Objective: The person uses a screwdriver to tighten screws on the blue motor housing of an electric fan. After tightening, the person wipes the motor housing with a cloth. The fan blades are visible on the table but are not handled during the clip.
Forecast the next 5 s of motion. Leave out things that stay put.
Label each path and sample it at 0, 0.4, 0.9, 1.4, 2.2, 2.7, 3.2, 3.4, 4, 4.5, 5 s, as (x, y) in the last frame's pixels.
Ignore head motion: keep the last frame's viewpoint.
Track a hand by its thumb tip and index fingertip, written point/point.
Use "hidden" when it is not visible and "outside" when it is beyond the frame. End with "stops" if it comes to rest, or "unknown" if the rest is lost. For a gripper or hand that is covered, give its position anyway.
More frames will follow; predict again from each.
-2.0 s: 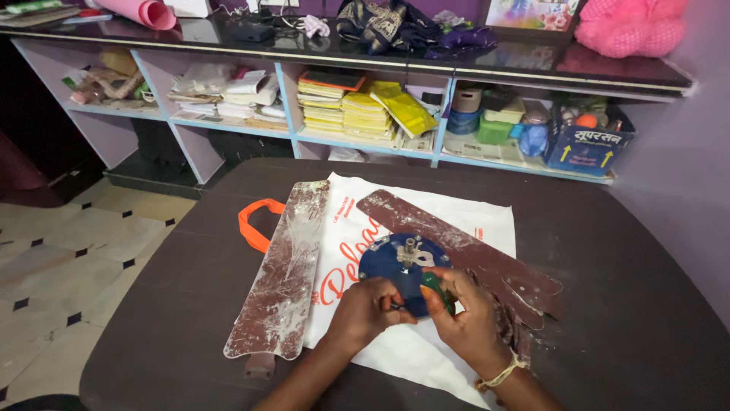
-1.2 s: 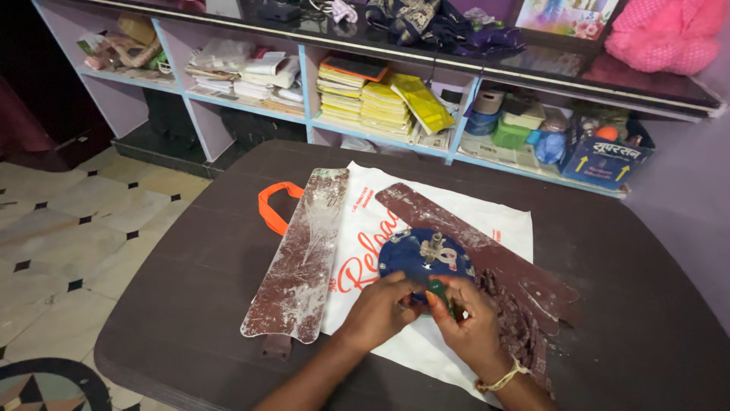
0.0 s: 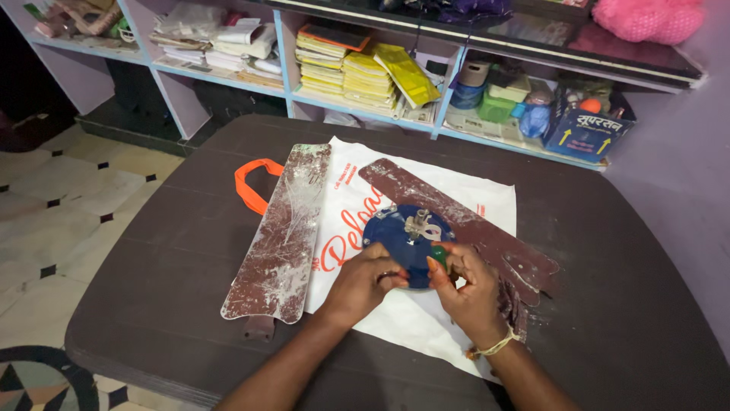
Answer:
green-handled screwdriver: (438, 258) (439, 255) (439, 255) (461, 253) (482, 256) (468, 260) (434, 280) (424, 273) (399, 260) (400, 249) (391, 255)
small metal screw: hidden (397, 276) (387, 273) (344, 262) (345, 271) (345, 271) (345, 271) (345, 271) (345, 271) (345, 271) (340, 266)
small metal washer: hidden hidden (416, 306) (416, 306) (416, 306) (408, 310) (402, 264) (394, 254) (359, 247) (393, 236) (387, 241)
left hand: (405, 284)/(403, 272) (409, 294)/(407, 268) (406, 283)/(393, 271) (343, 265)/(343, 257) (404, 311)/(408, 301) (420, 323)/(416, 314) (394, 275)/(398, 278) (383, 261)/(389, 265) (366, 247)/(369, 261) (350, 256)/(352, 252) (342, 272)/(340, 265)
right hand: (431, 263)/(436, 247) (432, 261)/(438, 245) (431, 259)/(437, 242) (457, 254)/(459, 238) (490, 246)/(478, 231) (478, 249)/(460, 236) (411, 287)/(408, 271) (397, 270)/(394, 255) (375, 262)/(372, 245) (385, 250)/(384, 238) (373, 258)/(390, 254)

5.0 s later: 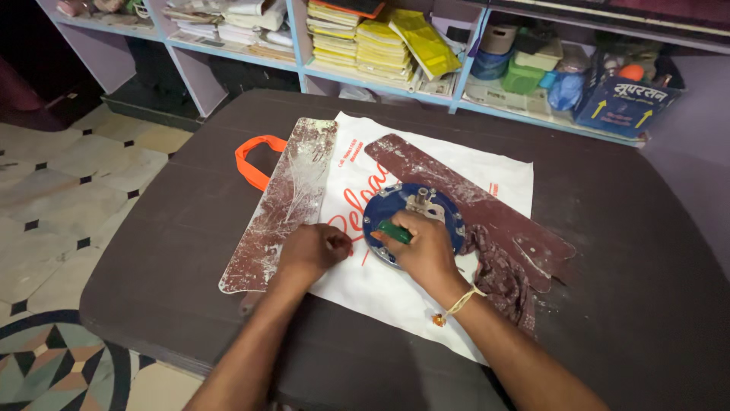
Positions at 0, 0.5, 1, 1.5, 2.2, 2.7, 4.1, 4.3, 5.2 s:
green-handled screwdriver: (396, 233) (399, 229) (398, 231) (395, 235) (399, 232) (397, 236) (441, 225) (437, 221) (424, 204)
small metal screw: (344, 243) (370, 226) (370, 226) (367, 227) (368, 233) (365, 225) (335, 242) (343, 246) (334, 251)
left hand: (348, 249)/(346, 242) (364, 234)/(368, 223) (366, 235)/(368, 224) (365, 237)/(367, 221) (366, 239)/(365, 232) (363, 233)/(361, 227) (332, 243)/(334, 237) (342, 251)/(344, 242) (339, 219)/(346, 203)
right hand: (376, 236)/(395, 232) (381, 230)/(380, 225) (378, 231)/(375, 224) (376, 232)/(374, 227) (377, 238)/(373, 232) (377, 242)/(370, 228) (458, 184)/(432, 201) (424, 198)/(423, 210) (428, 198)/(436, 177)

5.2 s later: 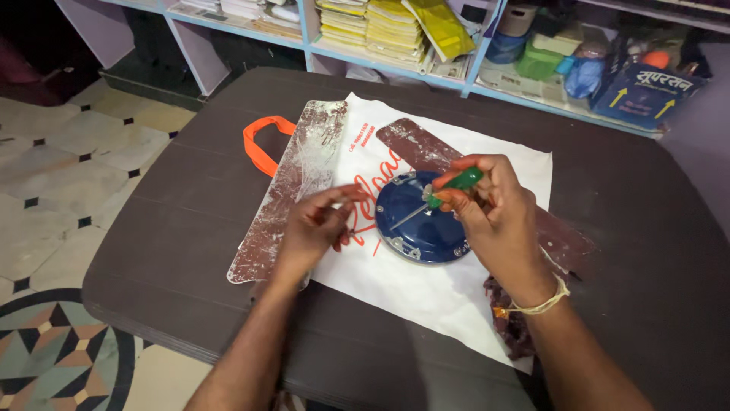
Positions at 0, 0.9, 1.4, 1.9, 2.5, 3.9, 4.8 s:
green-handled screwdriver: (443, 195) (426, 201) (420, 206) (412, 208) (405, 214) (411, 204) (405, 196)
left hand: (350, 206)/(358, 190) (407, 233)/(410, 226) (404, 235)/(407, 229) (406, 232)/(412, 230) (404, 233)/(400, 230) (391, 227)/(399, 220) (392, 225)/(397, 220)
right hand: (447, 189)/(457, 167) (423, 196)/(431, 165) (414, 203)/(419, 173) (413, 209)/(400, 178) (429, 213)/(404, 190) (408, 211)/(426, 171) (405, 196)/(412, 155)

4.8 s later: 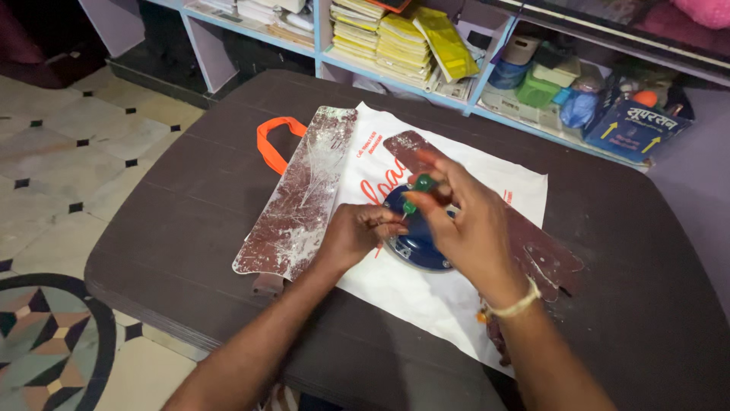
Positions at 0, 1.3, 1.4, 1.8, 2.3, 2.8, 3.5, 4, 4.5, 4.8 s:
green-handled screwdriver: (415, 198) (421, 193) (420, 191) (407, 193) (420, 192) (480, 161) (417, 220) (442, 250) (462, 274) (462, 275)
small metal screw: (403, 225) hidden hidden (397, 230) (390, 238) (352, 217) (352, 214) (358, 214) (366, 215) (370, 215)
small metal washer: hidden hidden hidden hidden hidden (384, 248) (384, 248) (384, 248) (383, 236) (382, 228)
left hand: (396, 227)/(401, 223) (401, 228)/(401, 221) (397, 226)/(404, 220) (403, 233)/(397, 229) (387, 237)/(389, 229) (352, 218)/(357, 204) (346, 226)/(353, 208) (357, 227)/(361, 208) (343, 194)/(354, 191) (355, 205)/(366, 201)
right hand: (415, 198)/(424, 159) (424, 192)/(416, 144) (416, 198)/(416, 137) (413, 194)/(413, 169) (419, 184)/(426, 158) (489, 158)/(502, 133) (408, 232)/(396, 209) (386, 226)/(378, 210) (395, 263)/(394, 262) (388, 259)/(386, 256)

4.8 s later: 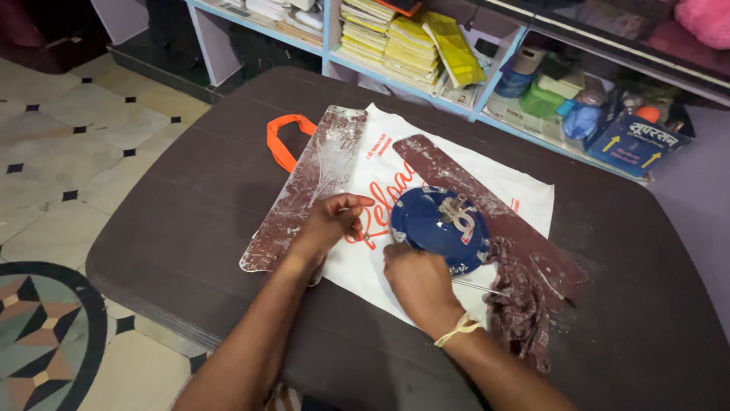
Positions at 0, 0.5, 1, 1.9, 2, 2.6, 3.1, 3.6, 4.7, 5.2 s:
green-handled screwdriver: (465, 283) (422, 237) (424, 238) (432, 249) (433, 238) (503, 230) (506, 244) (527, 220) (466, 236) (470, 238)
small metal screw: (376, 220) (385, 220) (387, 224) (386, 228) (370, 225) (360, 228) hidden hidden hidden hidden
left hand: (361, 209)/(372, 206) (383, 227)/(387, 217) (384, 229)/(388, 221) (377, 237)/(389, 221) (367, 230)/(375, 221) (358, 236)/(361, 220) (363, 217)/(364, 199) (401, 248)/(403, 227) (411, 251)/(416, 233) (420, 235)/(438, 213)
right hand: (393, 264)/(391, 261) (397, 231)/(396, 222) (400, 232)/(397, 220) (400, 238)/(399, 223) (410, 225)/(408, 212) (452, 202)/(457, 193) (456, 211)/(448, 188) (549, 158)/(528, 158) (480, 192)/(458, 187) (479, 198)/(457, 197)

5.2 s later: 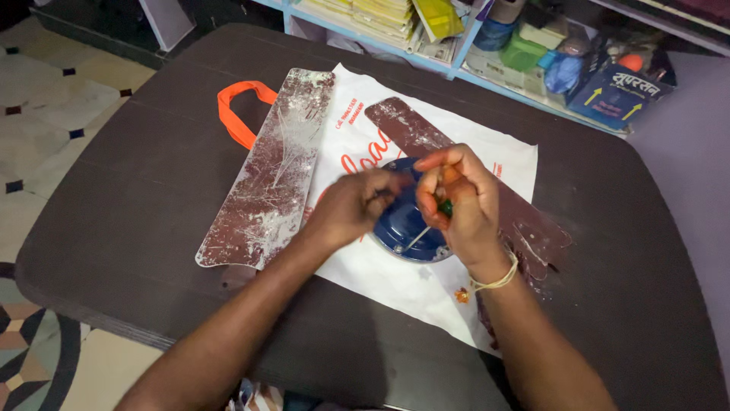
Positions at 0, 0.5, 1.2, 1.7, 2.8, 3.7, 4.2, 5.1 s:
green-handled screwdriver: (441, 212) (464, 212) (481, 217) (482, 212) (474, 221) (460, 231) (450, 232) (455, 223)
blue fan motor housing: (420, 210) (416, 206) (422, 205) (423, 205) (421, 205) (412, 209) (408, 208) (393, 218)
left hand: (390, 210)/(408, 185) (413, 214)/(412, 174) (414, 218)/(411, 175) (417, 216)/(409, 176) (411, 214)/(405, 182) (417, 243)/(437, 212) (438, 251)/(445, 247) (438, 241)/(445, 227)
right hand: (450, 166)/(426, 167) (471, 180)/(454, 174) (493, 184)/(477, 183) (504, 169)/(484, 164) (507, 160)/(493, 153) (465, 191)/(434, 163) (446, 199)/(419, 157) (441, 235)/(448, 223)

